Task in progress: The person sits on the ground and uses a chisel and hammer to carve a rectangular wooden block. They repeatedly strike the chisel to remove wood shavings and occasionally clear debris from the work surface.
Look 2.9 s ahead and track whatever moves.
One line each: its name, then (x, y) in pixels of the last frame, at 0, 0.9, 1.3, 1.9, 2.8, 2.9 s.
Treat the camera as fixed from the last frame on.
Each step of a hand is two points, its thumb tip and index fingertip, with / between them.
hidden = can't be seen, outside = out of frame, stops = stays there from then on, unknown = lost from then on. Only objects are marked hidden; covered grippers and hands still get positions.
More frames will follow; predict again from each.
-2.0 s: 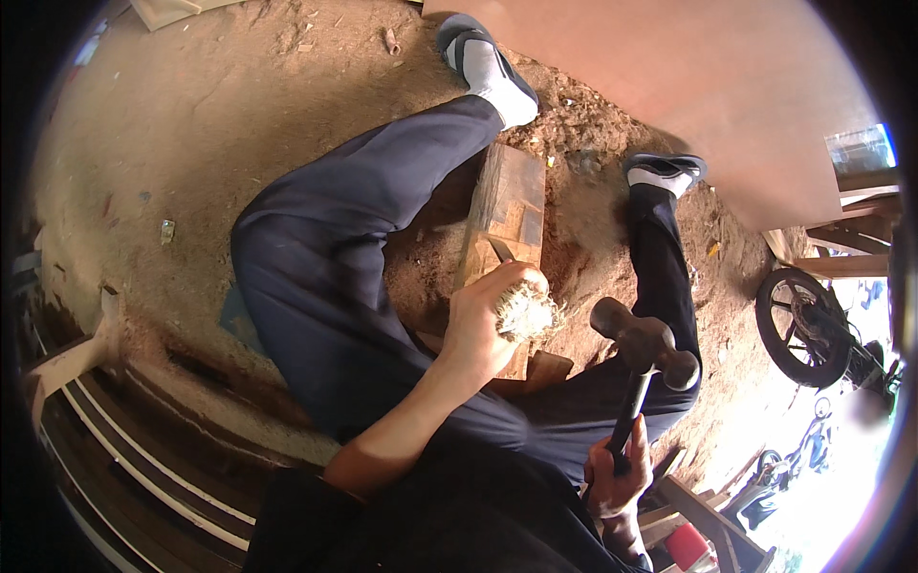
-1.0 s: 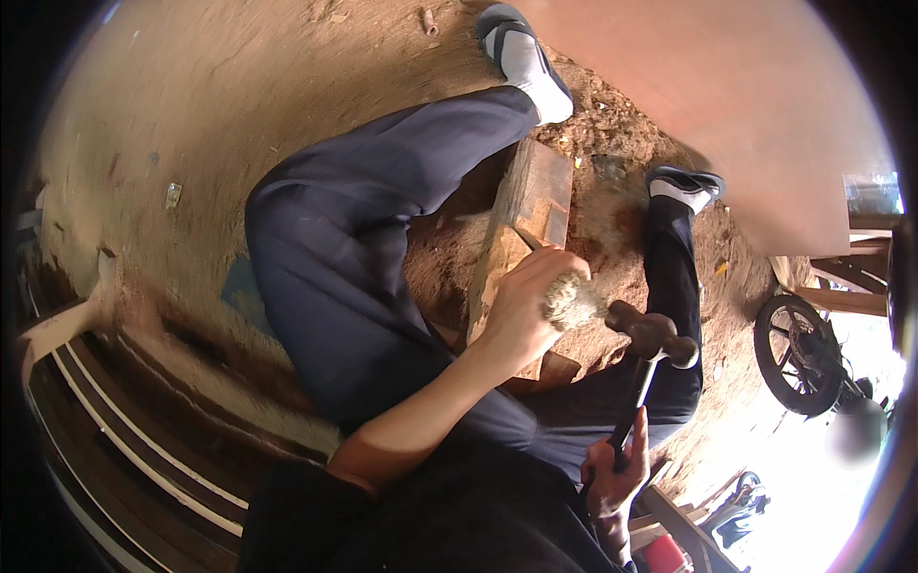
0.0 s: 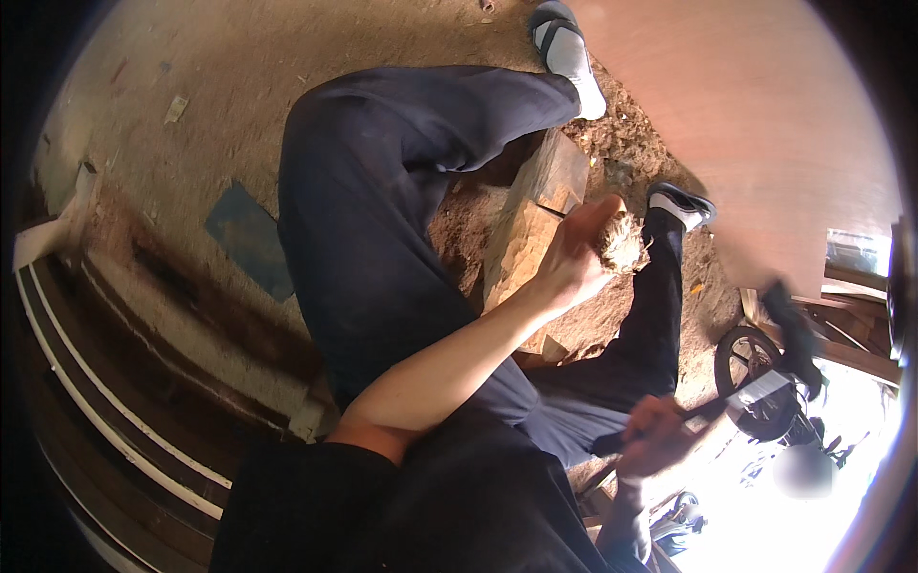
chisel with frayed wooden handle: (614, 241) (587, 257) (572, 256) (527, 260) (528, 245) (521, 251)
ball-peen hammer with black grip: (746, 394) (667, 341) (632, 341) (574, 408) (539, 368) (535, 397)
left hand: (629, 244)/(622, 224) (606, 245)/(599, 243) (599, 265)/(594, 249) (551, 253)/(555, 235) (546, 243)/(554, 231) (546, 242)/(553, 231)
right hand: (666, 406)/(688, 382) (621, 400)/(659, 369) (603, 405)/(635, 373) (576, 434)/(612, 416) (566, 430)/(580, 397) (568, 440)/(586, 415)

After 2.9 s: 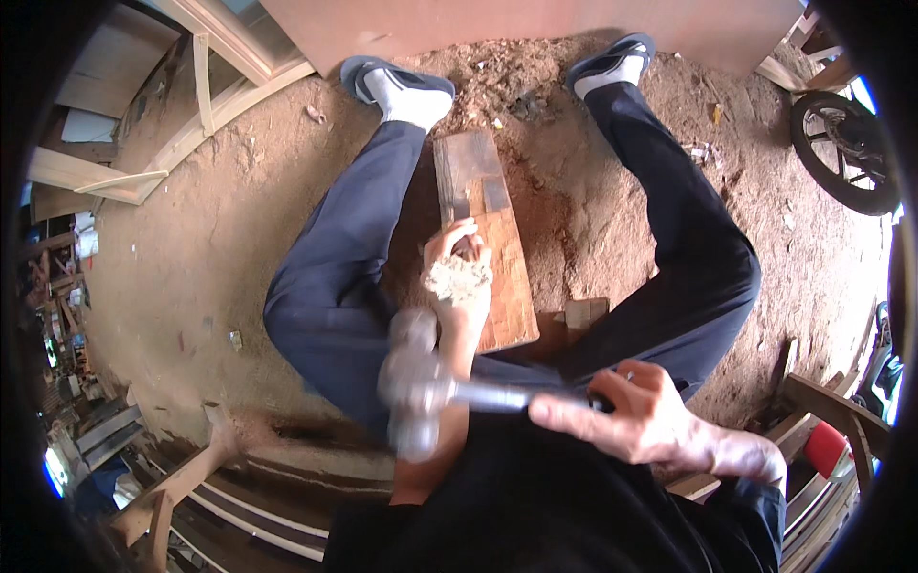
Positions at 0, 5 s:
ball-peen hammer with black grip: (485, 395) (460, 366)
right hand: (586, 408)/(533, 393) (563, 410)/(534, 379)

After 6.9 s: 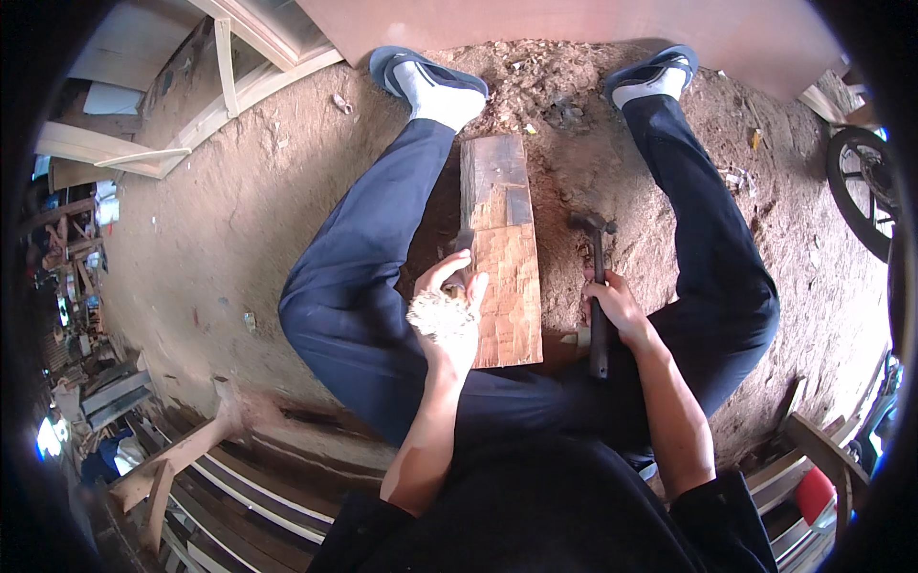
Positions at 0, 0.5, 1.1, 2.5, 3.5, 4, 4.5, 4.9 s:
chisel with frayed wooden handle: (445, 301) (416, 298) (416, 290) (411, 243) (404, 229) (398, 202) (425, 233) (455, 282)
ball-peen hammer with black grip: (598, 268) (602, 270) (602, 270) (596, 264) (562, 250) (560, 269) (594, 255) (613, 266)
left hand: (479, 285)/(460, 262) (447, 277)/(433, 263) (450, 269)/(434, 257) (442, 232)/(438, 231) (442, 218)/(425, 212) (433, 198)/(417, 193) (455, 220)/(445, 220) (457, 261)/(460, 247)
right hand: (589, 286)/(585, 276) (589, 290)/(588, 277) (590, 291)/(590, 279) (580, 278)/(579, 274) (567, 233)/(577, 220) (559, 249)/(587, 225) (576, 268)/(576, 261) (604, 300)/(609, 276)

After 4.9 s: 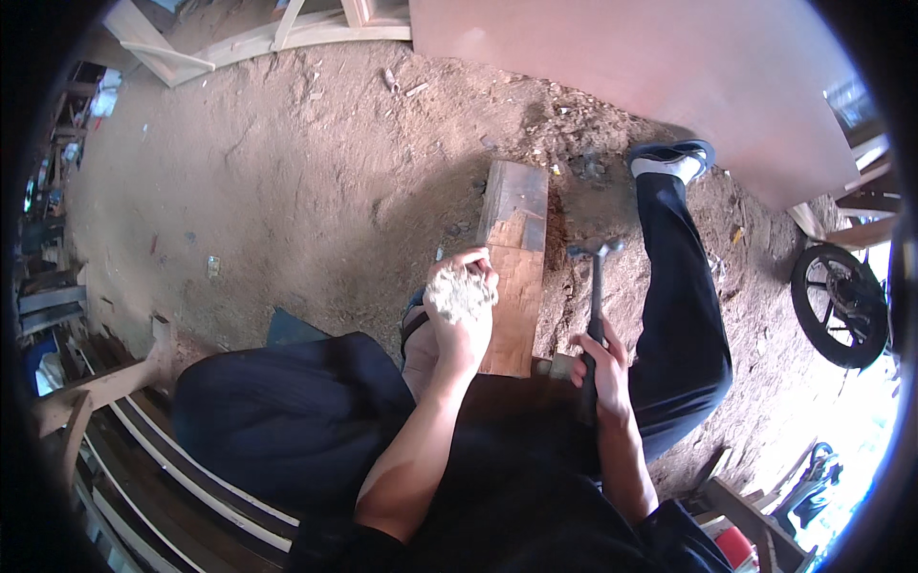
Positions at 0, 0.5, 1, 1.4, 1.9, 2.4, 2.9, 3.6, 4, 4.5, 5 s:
chisel with frayed wooden handle: (465, 286) (472, 300) (460, 298) (455, 297) (457, 291) (445, 291) (434, 274) (434, 269) (430, 279) (429, 278) (428, 265)
ball-peen hammer with black grip: (597, 308) (517, 412) (530, 390) (512, 394) (514, 391) (490, 372) (437, 434) (449, 394) (468, 391) (467, 380) (481, 356)
left hand: (473, 268)/(477, 256) (488, 283)/(483, 266) (492, 286)/(479, 259) (485, 278)/(480, 265) (482, 274)/(480, 262) (476, 269)/(476, 260) (465, 257)/(465, 252) (467, 254)/(465, 248) (462, 257)/(462, 254) (464, 258)/(462, 250) (460, 251)/(460, 249)
right hand: (583, 335)/(589, 315) (593, 436)/(558, 408) (578, 446)/(568, 405) (573, 452)/(557, 408) (572, 452)/(559, 407) (589, 430)/(548, 396) (570, 458)/(521, 451) (573, 441)/(529, 421) (564, 457)/(527, 420) (573, 444)/(529, 415) (578, 437)/(541, 403)

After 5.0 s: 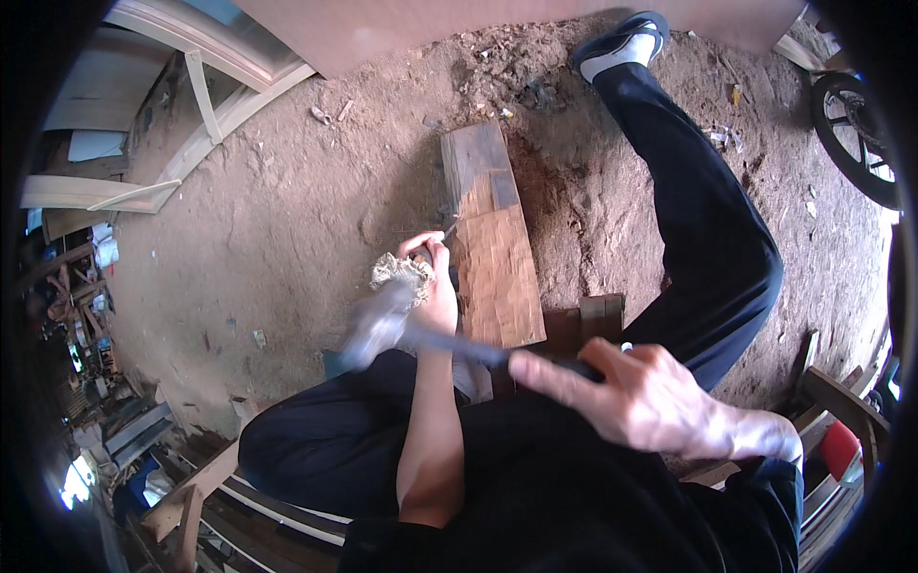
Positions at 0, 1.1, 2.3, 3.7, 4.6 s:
chisel with frayed wooden handle: (410, 265) (407, 272) (420, 269) (504, 287) (535, 290)
ball-peen hammer with black grip: (449, 344) (410, 385) (484, 285) (588, 212) (591, 210)
left hand: (434, 240)/(435, 237) (431, 237)/(429, 232) (449, 233)/(438, 224) (537, 269)/(509, 252) (561, 250)/(549, 259)
right hand: (595, 396)/(517, 377) (570, 401)/(491, 383) (558, 345)/(546, 264) (577, 231)/(577, 217) (582, 239)/(581, 225)

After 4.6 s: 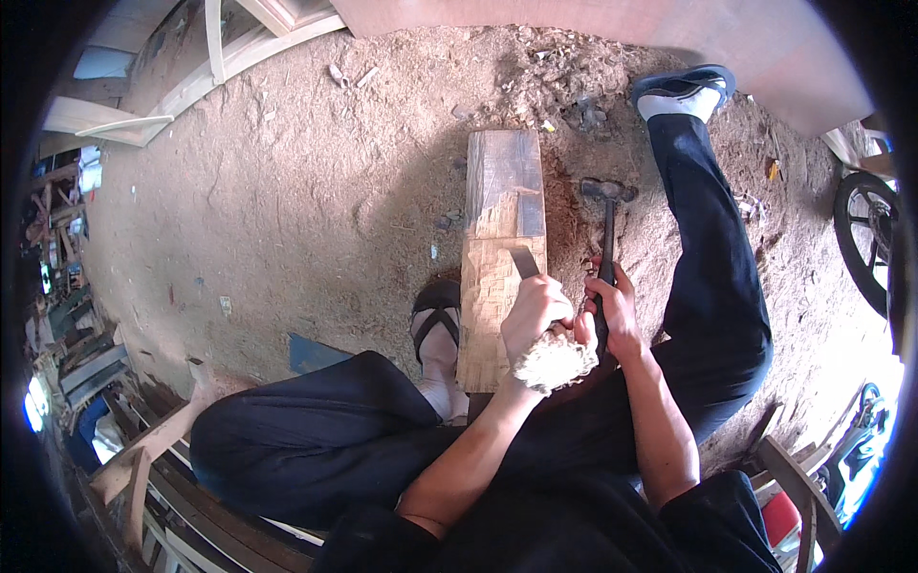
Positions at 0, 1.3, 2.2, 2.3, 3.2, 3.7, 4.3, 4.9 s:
chisel with frayed wooden handle: (546, 344) (591, 263) (597, 244) (599, 256) (618, 261) (622, 276) (622, 290) (651, 317)
ball-peen hammer with black grip: (608, 251) (600, 194) (733, 307) (742, 305) (825, 447) (806, 431) (603, 211) (587, 264)
left hand: (584, 305)/(571, 315) (619, 260)/(588, 235) (615, 227)/(585, 243) (610, 229)/(581, 244) (633, 261)/(607, 237) (644, 276)/(614, 256) (651, 285)/(613, 268) (685, 320)/(647, 305)
right hand: (592, 280)/(593, 263) (615, 265)/(613, 250) (705, 399)/(736, 368) (711, 409)/(749, 372) (728, 436)/(775, 407) (727, 422)/(763, 401) (604, 317)/(607, 293) (580, 319)/(584, 297)

